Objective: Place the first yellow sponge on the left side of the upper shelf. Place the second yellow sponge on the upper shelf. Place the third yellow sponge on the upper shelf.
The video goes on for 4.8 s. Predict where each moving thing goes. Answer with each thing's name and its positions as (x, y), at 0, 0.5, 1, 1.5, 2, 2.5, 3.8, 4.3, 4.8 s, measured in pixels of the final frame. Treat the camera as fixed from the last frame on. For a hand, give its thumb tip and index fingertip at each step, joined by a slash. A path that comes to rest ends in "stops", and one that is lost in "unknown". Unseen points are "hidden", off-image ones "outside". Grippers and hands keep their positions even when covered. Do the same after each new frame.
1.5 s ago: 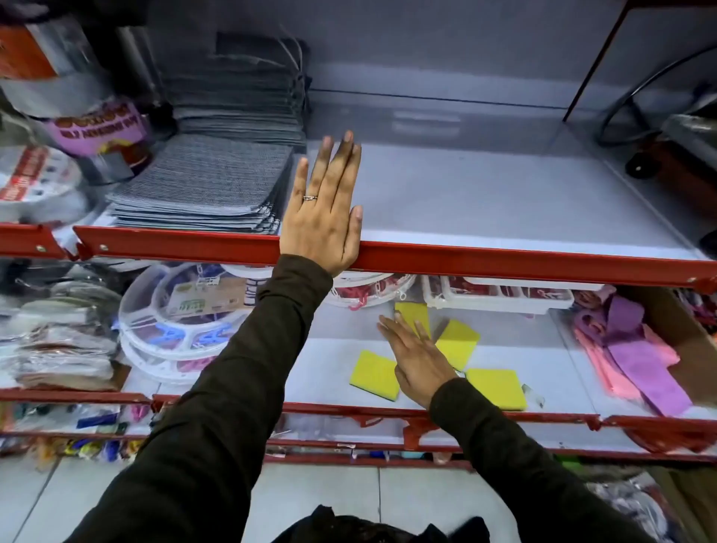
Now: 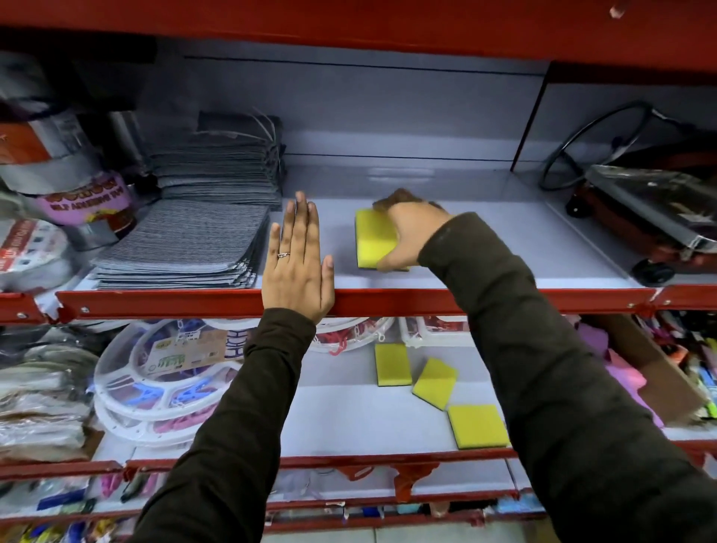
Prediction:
yellow sponge: (378, 238) (363, 266) stops
yellow sponge: (392, 364) (392, 364) (392, 364) (385, 368) (377, 380) (417, 254) (416, 264) stops
yellow sponge: (435, 383) (435, 383) (435, 383) (435, 383) (435, 383) (435, 383) (432, 380) (418, 383) (477, 253)
right hand: (374, 273)/(375, 213) (378, 296)/(363, 247) (396, 386)/(393, 335) (391, 371)/(387, 341) (381, 410)/(375, 343) (421, 290)/(414, 224) (435, 401)/(440, 362) (417, 411)/(415, 367) (481, 285)/(470, 233)

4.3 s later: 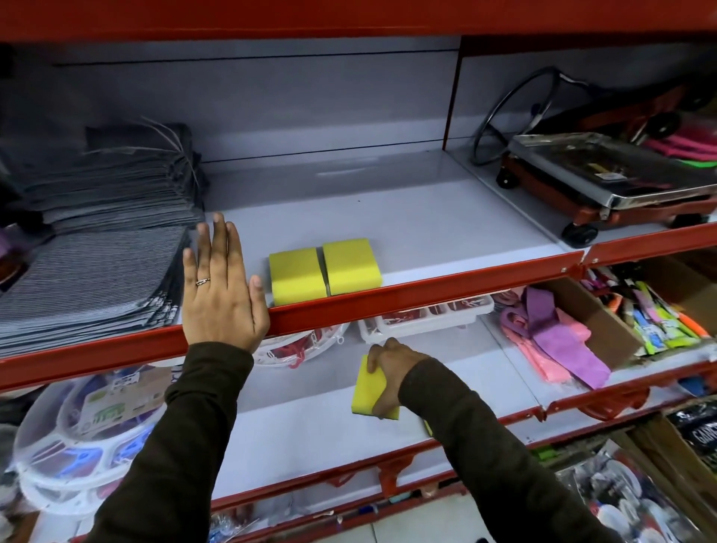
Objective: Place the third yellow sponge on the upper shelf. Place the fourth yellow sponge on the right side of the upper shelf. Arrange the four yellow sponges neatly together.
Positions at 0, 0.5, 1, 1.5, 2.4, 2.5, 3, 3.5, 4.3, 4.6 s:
yellow sponge: (352, 266) (352, 266) (352, 266) (352, 266) (352, 266) (352, 266) (352, 266) (352, 266) (337, 272) (339, 272)
yellow sponge: (374, 387) (406, 247) (396, 257) stops
yellow sponge: (429, 427) (429, 427) (429, 427) (437, 413) (423, 359) (433, 300) (446, 250) stops
left hand: (251, 271)/(219, 222) (249, 271)/(218, 223) (249, 270)/(217, 224) (250, 272)/(219, 223) (250, 272)/(217, 224) (251, 272)/(218, 224) (250, 272)/(218, 223) (256, 275)/(243, 235) (287, 312)/(291, 298) (309, 296)/(308, 276)
right hand: (377, 416)/(371, 369) (416, 278)/(399, 226) (409, 274)/(397, 239) (406, 417)/(453, 379) (425, 405)/(419, 316) (440, 340)/(428, 250) (466, 269)/(432, 222) (415, 278)/(384, 245) (353, 321)/(329, 285) (382, 301)/(362, 258)

